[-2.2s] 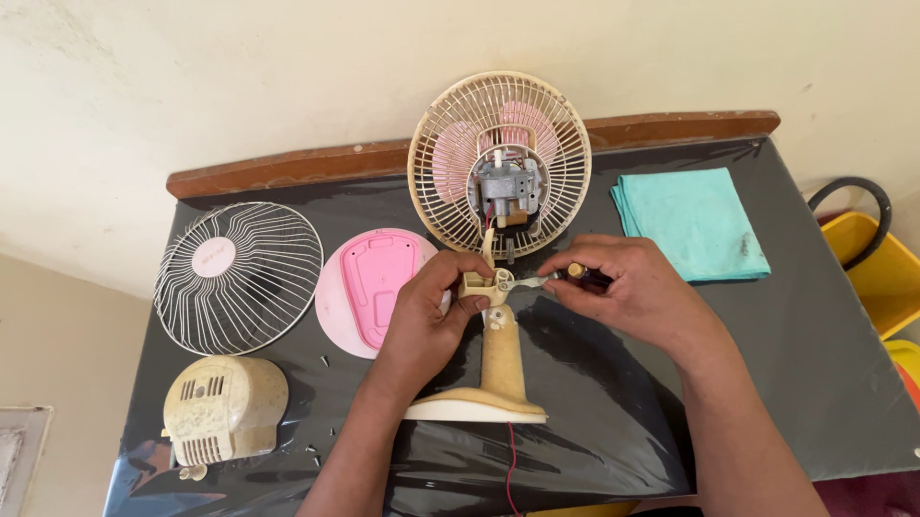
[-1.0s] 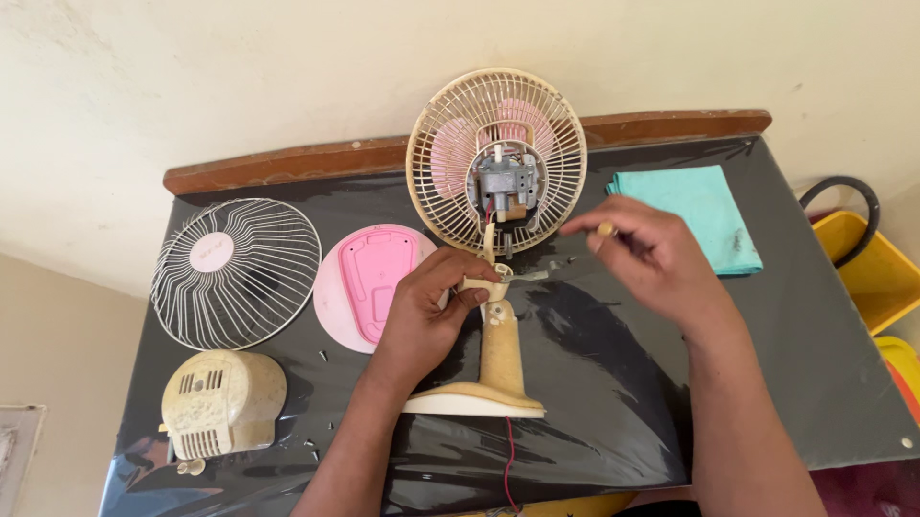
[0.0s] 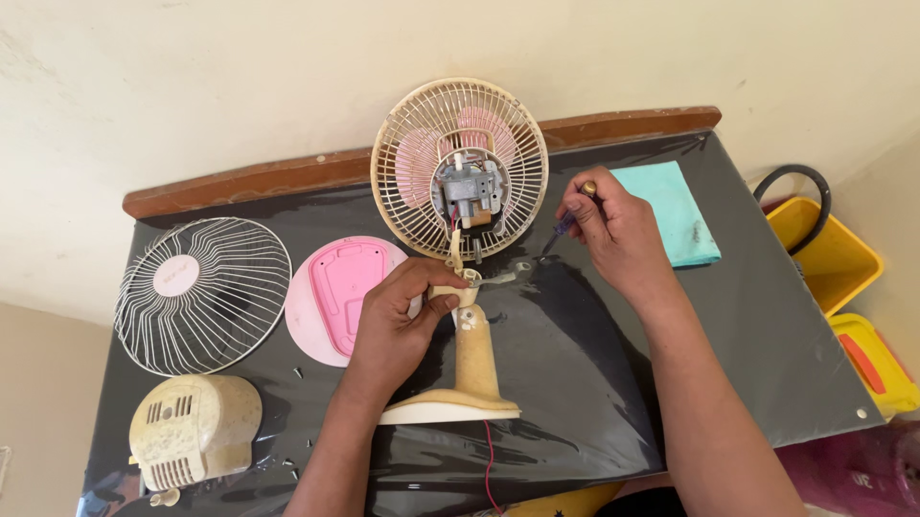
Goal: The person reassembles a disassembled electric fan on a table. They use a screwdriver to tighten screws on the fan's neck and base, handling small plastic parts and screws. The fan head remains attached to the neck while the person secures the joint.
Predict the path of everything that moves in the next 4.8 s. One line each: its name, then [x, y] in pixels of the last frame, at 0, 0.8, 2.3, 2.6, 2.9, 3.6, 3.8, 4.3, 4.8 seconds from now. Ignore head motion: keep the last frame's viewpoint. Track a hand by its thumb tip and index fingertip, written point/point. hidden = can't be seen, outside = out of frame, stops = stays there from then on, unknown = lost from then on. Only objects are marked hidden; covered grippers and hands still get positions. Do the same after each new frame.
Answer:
purple-handled screwdriver: [566, 221] [603, 206] [545, 237] [539, 240] [541, 237] [532, 240] [530, 241] stops
small grey plastic link arm: [503, 277] [501, 278] [483, 288] [482, 289] [482, 288] [483, 293] stops
small metal screw: [540, 258] [531, 247] [469, 284] [463, 289] [466, 283] [461, 298] [458, 297] [455, 298] [450, 300]
right hand: [566, 194]/[569, 200] [612, 182]/[637, 174] [529, 243]/[571, 205] [527, 242]/[565, 208] [528, 237]/[566, 206] [526, 233]/[551, 201] [527, 231]/[548, 201] [527, 228]/[545, 201] [524, 229]/[537, 208]

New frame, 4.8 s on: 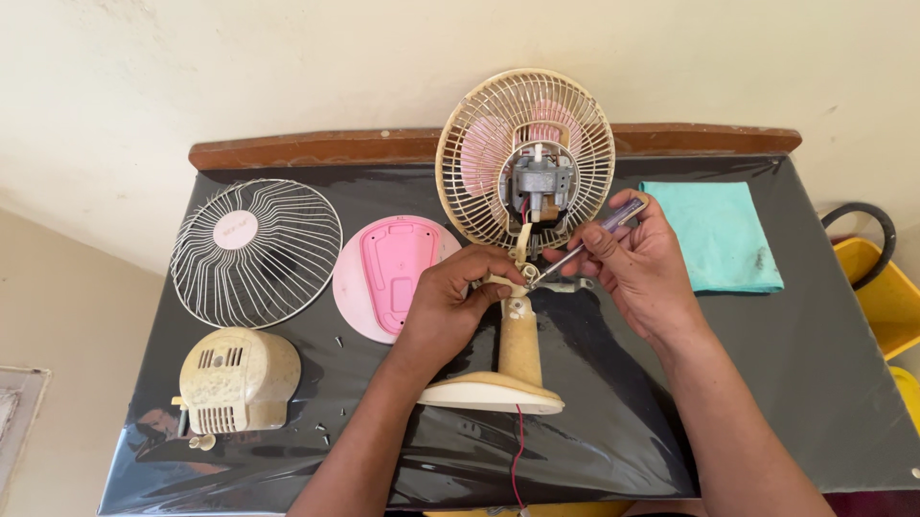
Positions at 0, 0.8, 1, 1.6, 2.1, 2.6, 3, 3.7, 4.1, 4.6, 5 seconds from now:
purple-handled screwdriver: [589, 243] [594, 239] [594, 238] [684, 233] [601, 276] [558, 279] [561, 278] [604, 274] [608, 271] stops
small metal screw: [529, 287] [533, 283] [533, 281] [561, 291] stops
right hand: [592, 227]/[606, 207] [592, 228]/[614, 211] [590, 228]/[611, 212] [661, 241]/[640, 230] [589, 292]/[582, 279] [547, 292]/[545, 275] [550, 293]/[544, 270] [580, 287]/[572, 265] [587, 287]/[573, 259] stops

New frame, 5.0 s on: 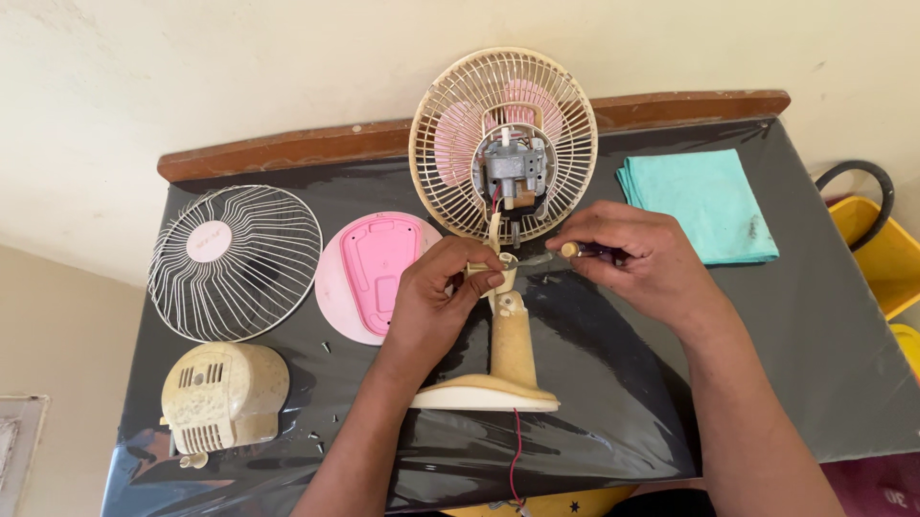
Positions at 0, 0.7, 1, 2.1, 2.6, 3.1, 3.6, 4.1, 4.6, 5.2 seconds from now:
purple-handled screwdriver: [594, 251] [571, 272] [586, 255] [534, 268] [540, 271] [541, 272] [654, 213] [601, 197] [580, 223] [530, 230]
right hand: [574, 267]/[554, 241] [554, 293]/[540, 272] [573, 268]/[562, 257] [529, 269]/[517, 258] [536, 276]/[514, 256] [523, 281]/[501, 248] [609, 215]/[605, 187] [636, 198]/[634, 185] [612, 208]/[607, 198] [540, 212]/[541, 205]

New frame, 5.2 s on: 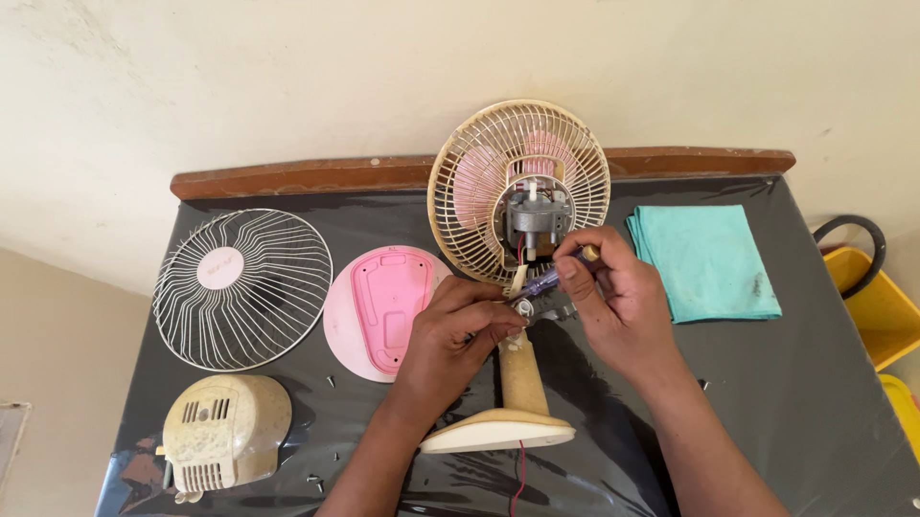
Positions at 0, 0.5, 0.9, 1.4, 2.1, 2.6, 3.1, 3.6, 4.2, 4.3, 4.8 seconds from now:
purple-handled screwdriver: [549, 280] [556, 278] [555, 277] [550, 283] [551, 285] [562, 274] [599, 260] [589, 274] [584, 266] stops
right hand: [560, 264]/[560, 256] [573, 257]/[575, 252] [573, 258]/[574, 253] [565, 267]/[567, 259] [563, 268]/[563, 259] [587, 246]/[582, 247] [650, 227]/[639, 233] [638, 231]/[625, 242] [635, 226]/[618, 235] stops

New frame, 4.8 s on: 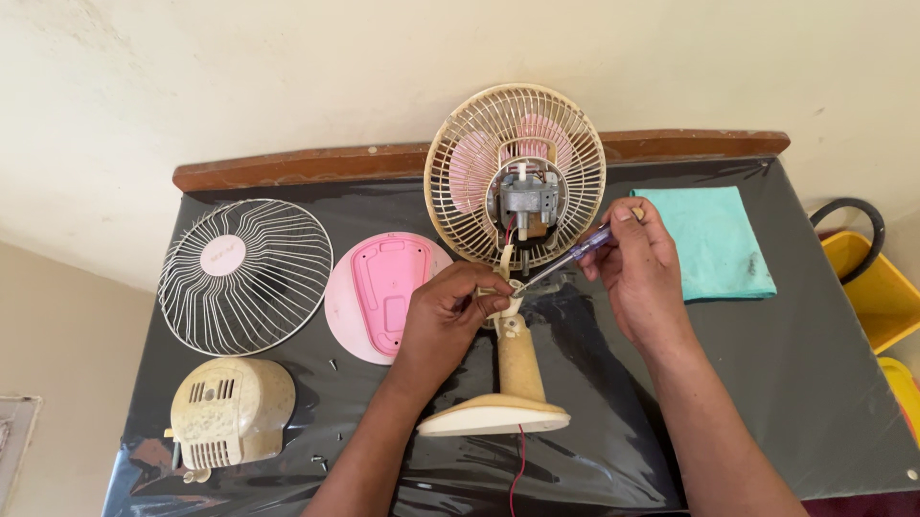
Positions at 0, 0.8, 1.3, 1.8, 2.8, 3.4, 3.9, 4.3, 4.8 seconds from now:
purple-handled screwdriver: [578, 251] [640, 252] [586, 302] [585, 301] [632, 279] [562, 296] [569, 296] [574, 293] [566, 292]
right hand: [625, 210]/[609, 219] [699, 205]/[676, 217] [564, 320]/[563, 307] [570, 313]/[565, 299] [586, 261]/[592, 249] [526, 295]/[531, 277] [531, 296]/[526, 282] [533, 298]/[530, 282] [525, 299]/[530, 282]

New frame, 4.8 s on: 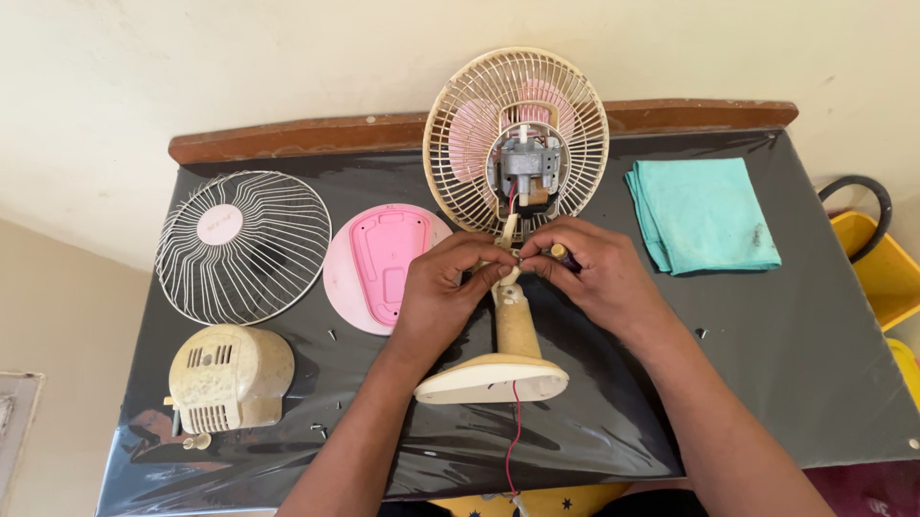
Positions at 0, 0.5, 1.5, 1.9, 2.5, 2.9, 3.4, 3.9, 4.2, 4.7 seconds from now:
purple-handled screwdriver: [566, 258] [566, 256] [572, 258] [594, 247] [607, 219] [605, 221] [604, 221] [606, 219] [602, 221] [596, 220]
right hand: [525, 266]/[530, 249] [525, 267]/[528, 248] [528, 264]/[531, 248] [552, 242]/[561, 235] [666, 198]/[636, 194] [664, 200]/[633, 197] [658, 203]/[627, 199] [667, 202]/[634, 195] [656, 203]/[627, 200] [633, 190]/[618, 193]

